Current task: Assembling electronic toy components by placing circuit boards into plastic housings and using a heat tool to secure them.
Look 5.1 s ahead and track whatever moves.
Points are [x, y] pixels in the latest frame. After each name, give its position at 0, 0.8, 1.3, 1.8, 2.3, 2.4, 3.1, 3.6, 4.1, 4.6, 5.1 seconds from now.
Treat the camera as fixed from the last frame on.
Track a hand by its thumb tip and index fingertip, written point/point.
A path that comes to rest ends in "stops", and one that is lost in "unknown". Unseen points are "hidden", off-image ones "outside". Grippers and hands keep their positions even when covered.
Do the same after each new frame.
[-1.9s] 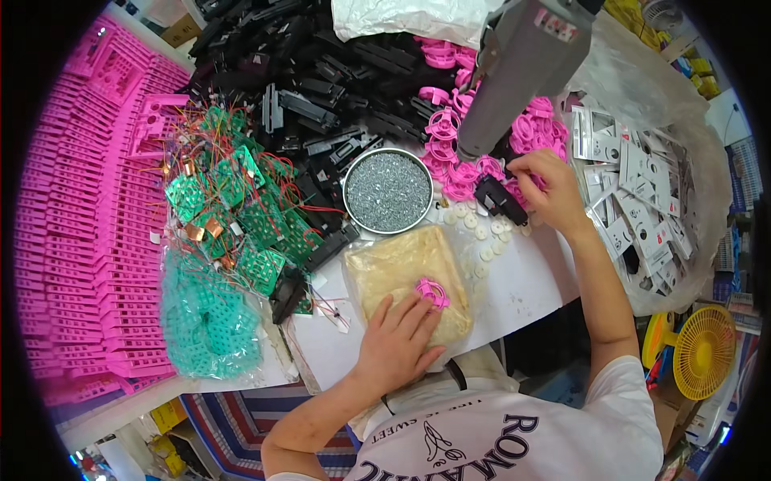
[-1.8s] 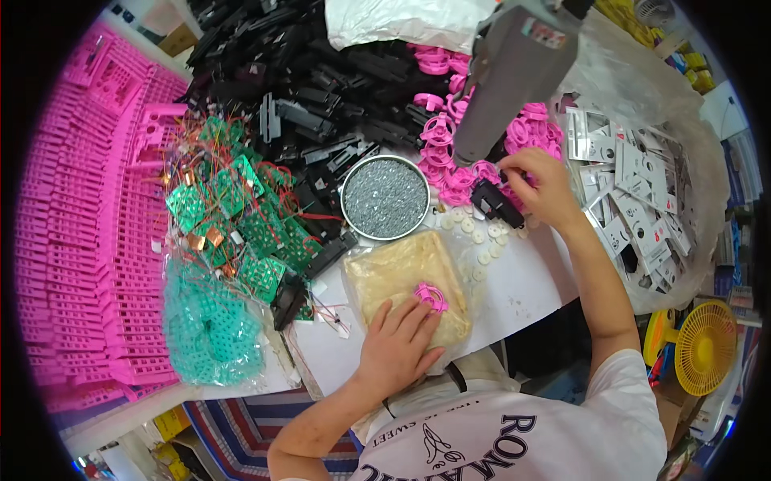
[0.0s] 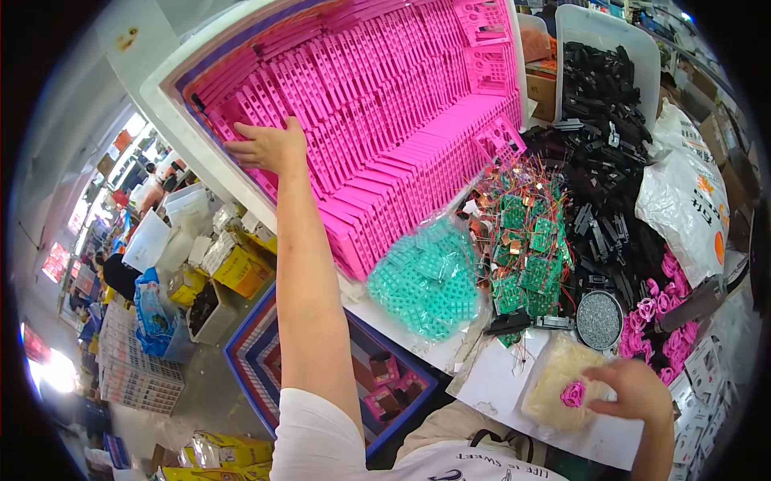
small stack of pink plastic panels: hidden [357, 8] [348, 18] [358, 14] [374, 9] [383, 11] outside [407, 114] [400, 169] [372, 190] [382, 154]
left hand: [288, 121]/[231, 133] [312, 120]/[256, 121] [413, 245]/[392, 203] [414, 239]/[395, 203] [411, 236]/[391, 201] [410, 236]/[390, 199] [413, 214]/[388, 172] [360, 114]/[403, 110] [379, 197]/[392, 172] [399, 213]/[371, 200] [367, 170]/[366, 157]
right hand: [598, 407]/[598, 377] [408, 72]/[401, 59] [376, 13]/[338, 7] [377, 13]/outside [402, 22]/outside [413, 23]/[401, 1] [454, 15]/[475, 3] [467, 156]/[459, 147] [468, 211]/[481, 147] [398, 191]/[426, 167] [422, 140]/[431, 134]

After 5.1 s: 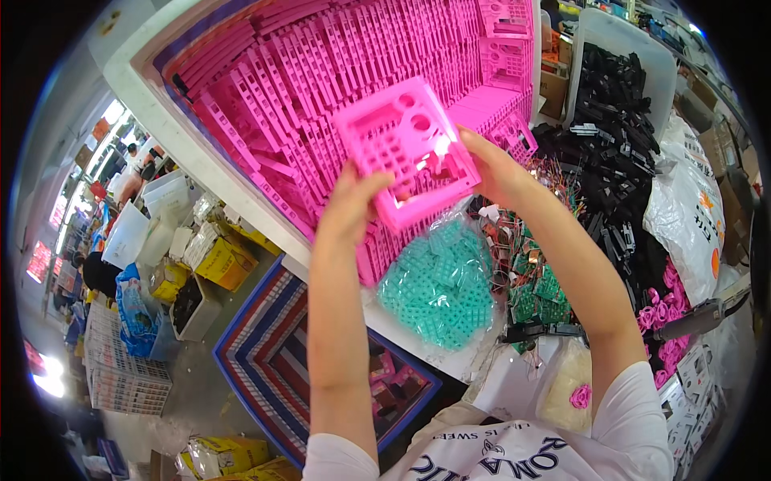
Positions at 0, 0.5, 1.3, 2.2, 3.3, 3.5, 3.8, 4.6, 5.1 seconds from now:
small stack of pink plastic panels: [406, 152] [380, 168] [370, 176] stops
tall stack of pink plastic panels: [277, 87] [277, 87] [281, 82] [287, 64] [323, 42] [388, 36] [431, 91] [466, 93] [523, 102]
left hand: [386, 170]/[379, 152] [355, 142]/[337, 134] [277, 111]/[227, 128] [279, 92]/[233, 97] [320, 78]/[255, 53] [390, 90]/[292, 75] [403, 132]/[428, 85] [481, 153]/[494, 128] [466, 112]/[497, 109]
right hand: [454, 139]/[452, 130] [378, 197]/[389, 198] [323, 74]/[341, 48] [321, 76]/[340, 54] [373, 79]/[378, 47] [445, 87]/[452, 44] [509, 145]/[498, 84] [520, 132]/[519, 85] [475, 58]/[488, 32]

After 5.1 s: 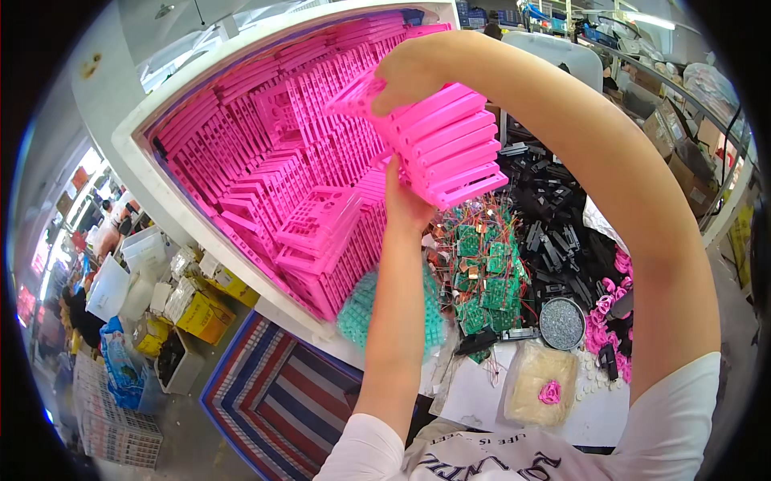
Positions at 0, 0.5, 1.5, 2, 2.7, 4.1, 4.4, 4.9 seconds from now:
tall stack of pink plastic panels: [434, 138] [406, 137] [390, 149] [373, 146] [374, 153] stops
tall stack of pink plastic panels: [301, 102] [301, 102] [301, 102] [301, 102] [301, 102] [295, 94] [297, 83] [280, 105]
left hand: [390, 156]/[417, 148] [358, 172]/[407, 145] [361, 184]/[383, 165] [367, 177]/[373, 169] [371, 189]/[377, 187] [306, 109]/[266, 114] [311, 103]/[266, 94] [304, 145]/[246, 142]
right hand: [375, 114]/[392, 87] [352, 123]/[367, 88] [372, 117]/[375, 109] [359, 122]/[365, 115] [368, 125]/[368, 105] [331, 84]/[337, 73] [326, 81]/[335, 73] [331, 103]/[333, 78]

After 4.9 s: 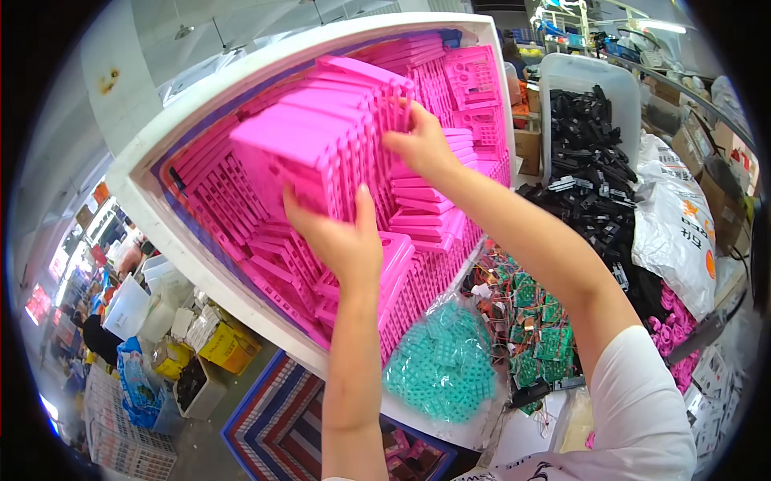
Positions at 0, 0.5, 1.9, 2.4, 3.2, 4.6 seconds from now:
tall stack of pink plastic panels: [325, 138] [367, 240] [338, 218] [333, 232] [344, 253] [402, 259]
pink plastic housing panel: hidden [375, 224] [325, 161] [320, 173] [284, 116] [603, 431]
left hand: [356, 188]/[285, 183] [366, 318]/[372, 262] [289, 266]/[329, 226] [297, 274]/[309, 254] [333, 243]/[283, 226] [592, 431]/[588, 412]
right hand: [382, 138]/[382, 107] [422, 348]/[383, 292] [291, 194]/[306, 141] [288, 207]/[303, 158] [277, 155]/[304, 110] [693, 405]/[698, 394]

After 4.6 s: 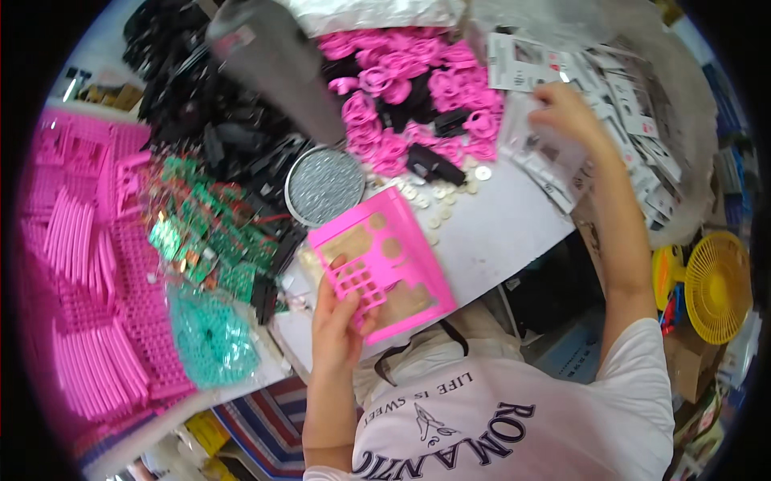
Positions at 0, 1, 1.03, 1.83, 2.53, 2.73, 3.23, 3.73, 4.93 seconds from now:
pink plastic housing panel: [381, 265] [353, 273] [349, 274] [348, 291] [350, 305] [337, 304] [331, 300] [326, 305] [345, 303]
white printed faceplate: [548, 135] [351, 310] [349, 310] [347, 328] [345, 334] [341, 332] [326, 319] [317, 324] [344, 318]
left hand: [348, 291]/[340, 259] [352, 333]/[289, 304] [352, 334]/[287, 304] [353, 339]/[280, 308] [347, 344]/[280, 312] [347, 345]/[274, 314] [327, 325]/[262, 307] [307, 330]/[260, 308] [275, 307]/[300, 289]
right hand: [537, 120]/[533, 102] [371, 316]/[359, 267] [369, 319]/[357, 271] [369, 329]/[354, 292] [372, 342]/[352, 306] [369, 343]/[346, 304] [387, 352]/[368, 322] [389, 366]/[356, 326] [381, 299]/[372, 282]

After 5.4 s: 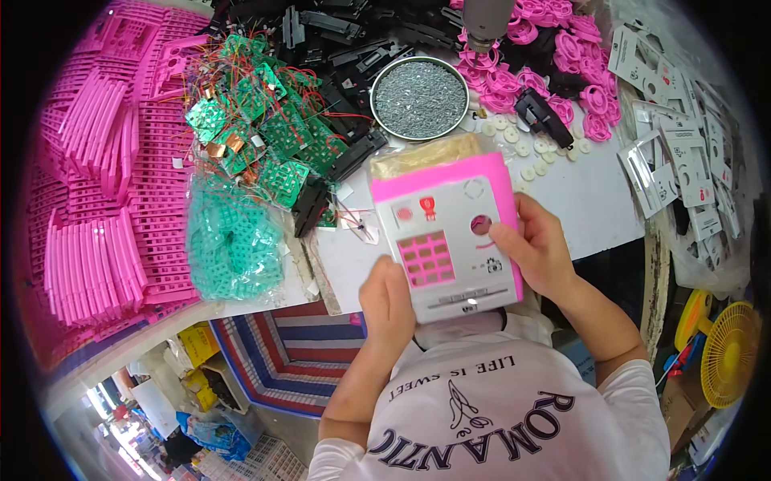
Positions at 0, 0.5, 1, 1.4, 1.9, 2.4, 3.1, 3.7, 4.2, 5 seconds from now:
pink plastic housing panel: [448, 236] [452, 233] [439, 205] [442, 197] [440, 200] [429, 200] stops
white printed faceplate: [446, 249] [437, 268] [426, 171] [427, 171] [424, 170] [425, 170] [443, 165] [443, 165] [443, 165] [428, 170]
gray electric screwdriver: [487, 19] [487, 19] [487, 19] [487, 19] [487, 19] [487, 19] [487, 19] [486, 34] [596, 184] [565, 200]
left hand: [393, 266]/[408, 273] [386, 241]/[380, 221] [384, 239]/[408, 216] [444, 247]/[456, 217] [442, 248]/[454, 216] [440, 242]/[447, 206] [435, 189]/[433, 166] [426, 92]/[416, 93] [462, 233]/[459, 228] [465, 237]/[458, 211]
right hand: [493, 233]/[485, 209] [495, 218]/[483, 187] [507, 238]/[480, 201] [526, 176]/[515, 156] [513, 135]/[519, 131] [466, 208]/[472, 202] [486, 157]/[515, 131] [431, 36]/[416, 0] [489, 228]/[512, 169] [456, 217]/[465, 196]

